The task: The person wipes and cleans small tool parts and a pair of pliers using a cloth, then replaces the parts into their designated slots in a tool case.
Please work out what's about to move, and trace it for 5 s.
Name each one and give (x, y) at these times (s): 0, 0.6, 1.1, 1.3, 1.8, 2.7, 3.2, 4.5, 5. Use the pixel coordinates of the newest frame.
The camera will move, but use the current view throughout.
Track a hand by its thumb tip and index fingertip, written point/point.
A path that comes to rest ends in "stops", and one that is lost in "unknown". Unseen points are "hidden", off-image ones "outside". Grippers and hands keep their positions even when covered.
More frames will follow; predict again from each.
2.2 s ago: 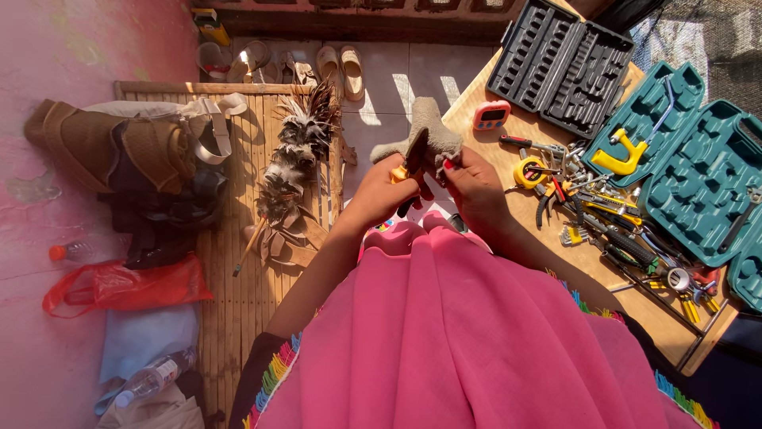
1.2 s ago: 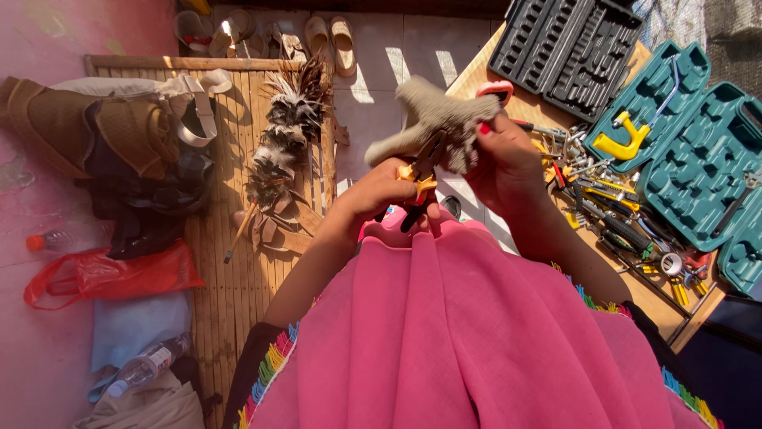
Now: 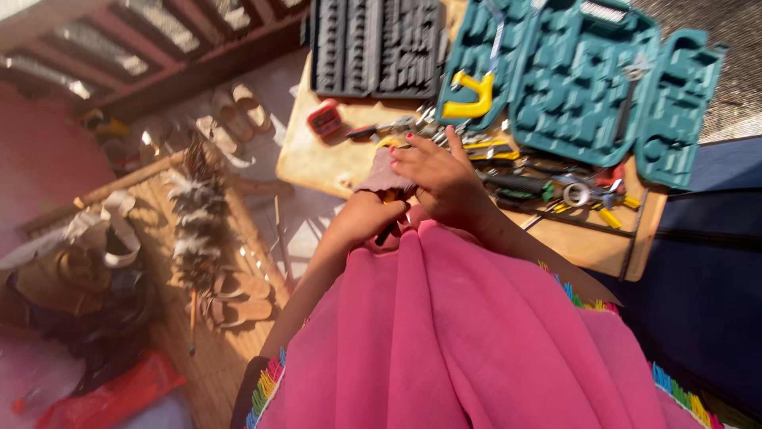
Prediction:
pliers with orange and black handles: (391, 210) (490, 112) (503, 91) (499, 91) (504, 95) (507, 90) (503, 100) (509, 95) (496, 81)
grey-beige cloth: (386, 174) (593, 176) (550, 185) (548, 185) (543, 174) (549, 176) (544, 155) (515, 158) (507, 141)
left hand: (404, 202)/(408, 192) (501, 116)/(483, 104) (508, 102)/(494, 88) (503, 103)/(491, 74) (501, 122)/(504, 97) (504, 124)/(509, 92) (470, 122)/(483, 95) (486, 119)/(478, 88) (482, 128)/(480, 87)
right hand: (425, 182)/(397, 168) (620, 188)/(616, 170) (584, 194)/(577, 184) (575, 194)/(573, 196) (563, 175)/(556, 170) (571, 179)/(572, 181) (548, 135)/(549, 120) (518, 126)/(520, 104) (506, 89)/(509, 95)

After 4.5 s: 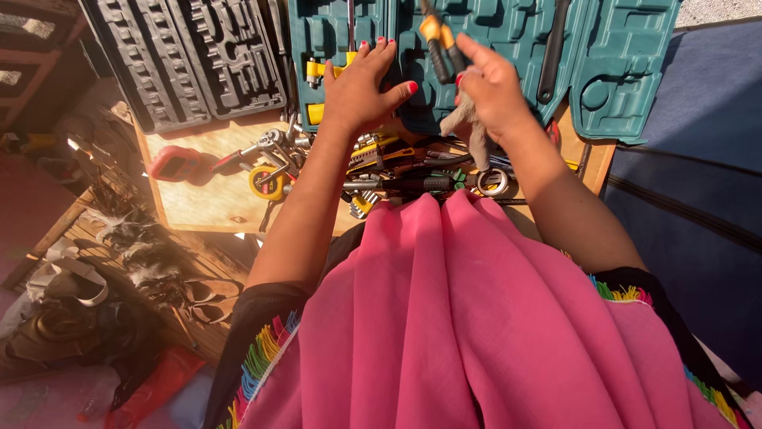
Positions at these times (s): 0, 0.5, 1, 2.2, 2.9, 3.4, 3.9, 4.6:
pliers with orange and black handles: (437, 38) (417, 8) (422, 7) hidden hidden hidden hidden outside
grey-beige cloth: (467, 122) (456, 89) (465, 93) (617, 163) (478, 213) (442, 218) (397, 196) (393, 193)
left hand: (412, 90)/(391, 41) (411, 103)/(394, 42) (411, 105)/(394, 44) (486, 175)/(491, 152) (454, 226)/(457, 206) (288, 226)/(289, 218) (230, 251)/(233, 238) outside
right hand: (461, 79)/(459, 38) (437, 12)/(443, 20) (432, 23)/(443, 11) (662, 173)/(666, 136) (505, 216)/(495, 186) (458, 165)/(452, 174) (398, 153)/(415, 146) (397, 146)/(412, 138)

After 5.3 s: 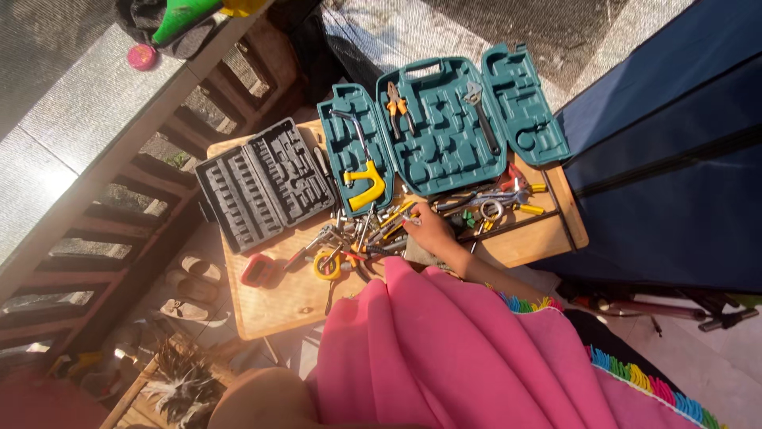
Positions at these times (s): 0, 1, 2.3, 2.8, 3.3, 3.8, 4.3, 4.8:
grey-beige cloth: (419, 249) (428, 216) (387, 250) (400, 237) (447, 191) (419, 186) (403, 177) (407, 182)
small metal socket: (412, 219) (402, 179) (369, 241) (382, 249) (413, 222) hidden hidden hidden
left hand: outside/(430, 428) (332, 423)/(380, 380) (364, 245)/(365, 234) (374, 243)/(379, 238) (413, 226)/(409, 221) (415, 196)/(418, 193) (402, 202)/(405, 195) (401, 207)/(401, 205)
right hand: (405, 225)/(415, 213) (399, 175)/(400, 170) (380, 245)/(376, 225) (406, 254)/(400, 218) (468, 195)/(462, 167) (444, 215)/(434, 177) (427, 208)/(413, 173) (433, 212)/(417, 174)

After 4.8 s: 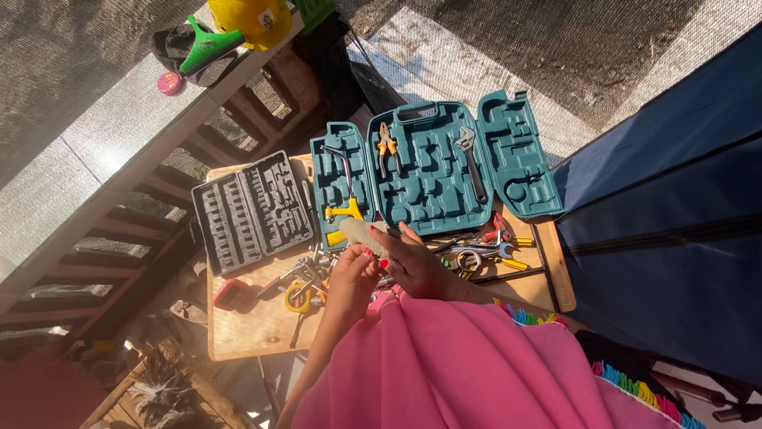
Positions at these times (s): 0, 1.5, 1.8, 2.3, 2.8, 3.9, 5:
grey-beige cloth: (363, 236) (286, 298) (277, 291) (269, 292) (255, 287) (257, 293) (309, 290)
left hand: (366, 253)/(368, 250) (310, 301)/(315, 298) (302, 302)/(307, 301) (291, 293)/(296, 290) (273, 289)/(278, 282) (279, 296)/(281, 296) (290, 303)/(293, 308)
right hand: (388, 267)/(372, 230) (307, 336)/(285, 309) (301, 332)/(279, 300) (291, 332)/(266, 306) (278, 326)/(252, 301) (281, 330)/(254, 306) (328, 299)/(325, 275)

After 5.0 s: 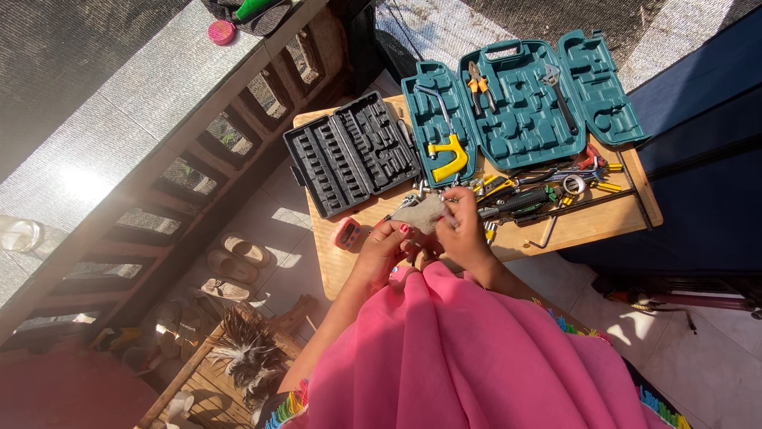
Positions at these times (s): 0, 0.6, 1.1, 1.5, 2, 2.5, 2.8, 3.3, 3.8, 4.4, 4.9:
grey-beige cloth: (421, 213) (455, 202) (403, 217) (429, 202) (484, 175) (520, 173) (511, 157) (507, 161) (512, 167) (514, 177) (509, 194)
left hand: (406, 227)/(408, 232) (410, 230)/(412, 231) (404, 221)/(410, 222) (414, 206)/(421, 205) (460, 186)/(469, 183) (510, 182)/(516, 179) (481, 160)/(484, 162) (488, 165)/(493, 159) (487, 166)/(490, 160) (492, 177)/(495, 177) (485, 202)/(484, 201)
right hand: (441, 221)/(440, 196) (470, 199)/(466, 191) (426, 244)/(410, 214) (452, 231)/(437, 202) (501, 207)/(486, 180) (524, 183)/(514, 161) (529, 179)/(512, 153) (526, 177)/(508, 152) (527, 180)/(511, 155) (529, 192)/(513, 168) (516, 204)/(502, 183)

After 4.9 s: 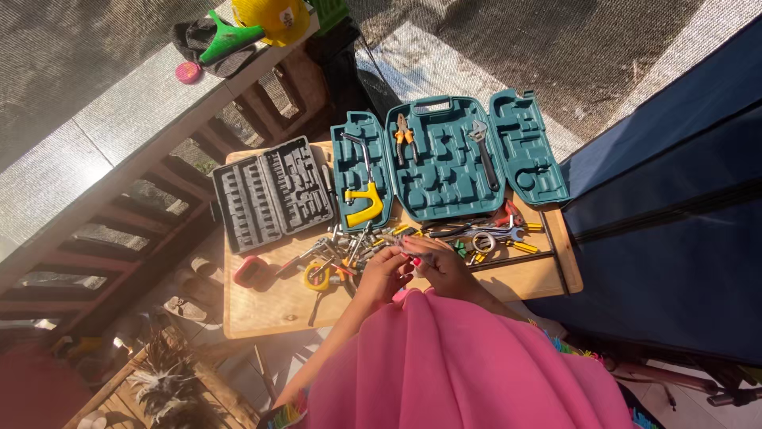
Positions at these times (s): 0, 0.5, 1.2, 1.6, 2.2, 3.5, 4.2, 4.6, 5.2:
grey-beige cloth: (414, 254) (354, 282) (326, 302) (317, 301) (319, 306) (317, 311) (312, 311) (306, 309) (305, 305)
left hand: (403, 257)/(403, 255) (351, 276)/(356, 276) (325, 295)/(331, 292) (328, 296)/(333, 295) (327, 305)/(334, 300) (325, 310)/(335, 305) (317, 299)/(325, 296) (311, 295)/(319, 290) (306, 291)/(313, 287)
right hand: (420, 265)/(408, 242) (359, 287)/(346, 273) (328, 306)/(317, 286) (324, 309)/(312, 290) (322, 313)/(311, 295) (322, 320)/(309, 301) (316, 320)/(303, 299) (312, 319)/(296, 298) (311, 320)/(297, 297)

